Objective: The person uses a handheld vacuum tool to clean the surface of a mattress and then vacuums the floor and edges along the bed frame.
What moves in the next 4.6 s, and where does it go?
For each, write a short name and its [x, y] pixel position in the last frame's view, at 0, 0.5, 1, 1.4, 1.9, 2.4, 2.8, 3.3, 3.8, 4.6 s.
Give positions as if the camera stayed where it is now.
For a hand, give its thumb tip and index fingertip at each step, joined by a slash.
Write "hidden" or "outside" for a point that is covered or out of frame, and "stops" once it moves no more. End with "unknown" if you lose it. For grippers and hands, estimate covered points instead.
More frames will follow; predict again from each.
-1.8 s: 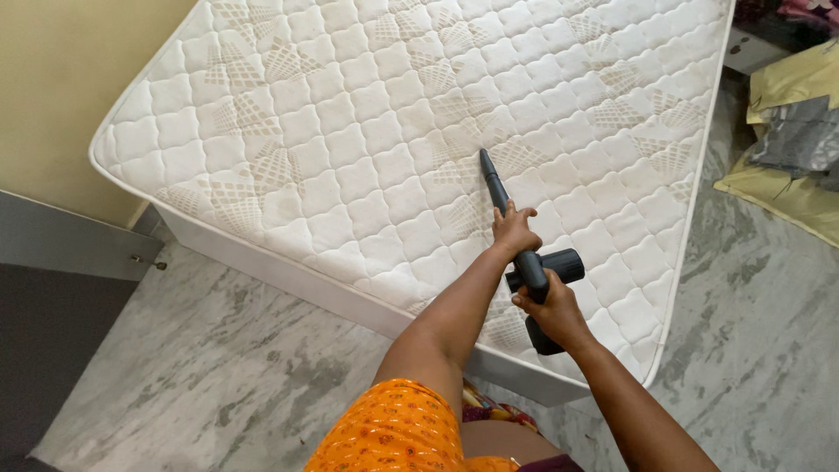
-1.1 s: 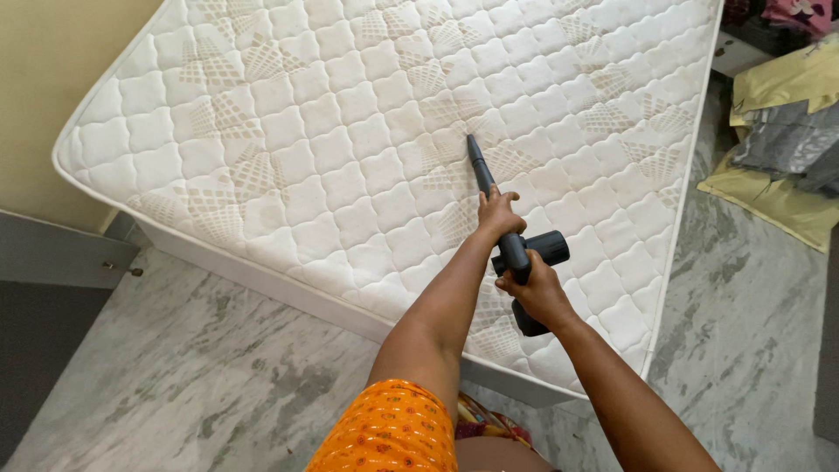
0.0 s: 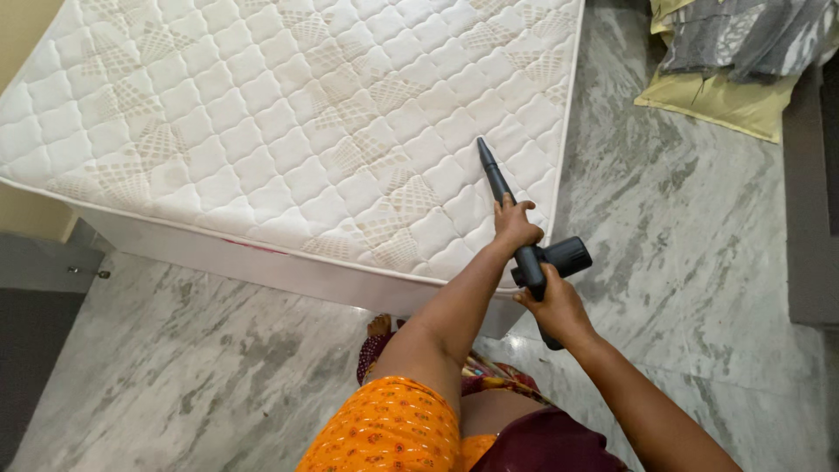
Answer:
black handheld vacuum cleaner: [527, 257] [611, 367] [621, 383] [633, 333] [664, 281] [699, 219] [706, 189] [742, 174] [733, 148] [685, 134]
left hand: [537, 236]/[532, 205] [614, 340]/[609, 301] [615, 348]/[609, 316] [625, 304]/[615, 274] [652, 259]/[634, 231] [675, 200]/[647, 181] [678, 173]/[650, 158] [714, 156]/[676, 144] [706, 140]/[670, 133] [659, 130]/[629, 126]
right hand: [514, 294]/[536, 268] [607, 423]/[623, 390] [622, 443]/[631, 410] [640, 383]/[648, 352] [684, 327]/[684, 294] [737, 252]/[728, 223] [749, 217]/[737, 191] [794, 197]/[776, 175] [785, 169]/[766, 150] [738, 141]/[715, 117]

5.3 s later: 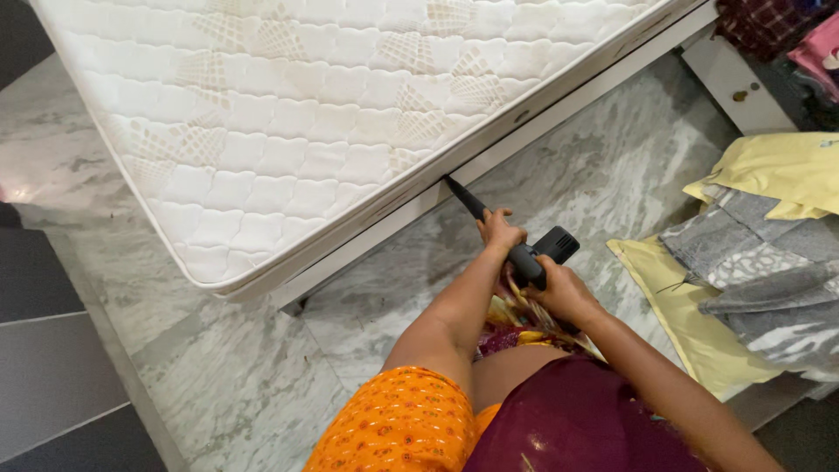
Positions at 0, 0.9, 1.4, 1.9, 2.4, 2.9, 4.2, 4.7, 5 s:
black handheld vacuum cleaner: [519, 254] [579, 231] [589, 210] [627, 190] [665, 174] [688, 151] [690, 195] [760, 305] [743, 374]
left hand: [524, 233]/[508, 209] [574, 214]/[542, 190] [574, 196]/[539, 176] [606, 179]/[577, 159] [634, 168]/[612, 147] [660, 156]/[641, 127] [666, 189]/[670, 154] [749, 300]/[794, 276] [741, 377]/[794, 379]
right hand: [526, 294]/[536, 258] [582, 270]/[595, 242] [592, 249]/[603, 224] [625, 225]/[641, 198] [661, 206]/[679, 184] [677, 183]/[700, 167] [644, 227]/[670, 219] [676, 308]/[708, 314] [658, 356]/[677, 372]

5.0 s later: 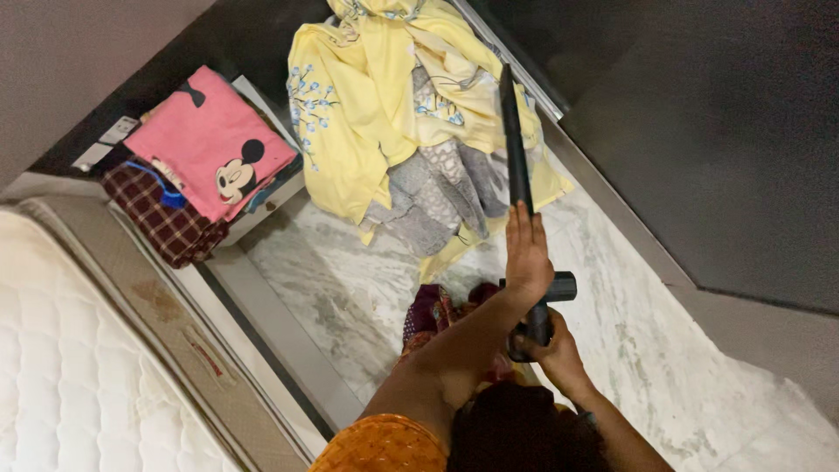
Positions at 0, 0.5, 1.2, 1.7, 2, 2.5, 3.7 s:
black handheld vacuum cleaner: [535, 286] [550, 288] [562, 268] [622, 272] [638, 257] [650, 247] [597, 268]
left hand: [536, 254]/[536, 212] [552, 275]/[562, 254] [567, 318]/[568, 290] [605, 324]/[621, 296] [623, 312]/[637, 284] [617, 297]/[624, 271] [436, 168]/[445, 144]
right hand: [519, 337]/[534, 309] [545, 330]/[552, 318] [563, 315]/[565, 306] [619, 315]/[625, 305] [642, 304]/[649, 291] [657, 291]/[671, 280] [521, 302]/[535, 270]

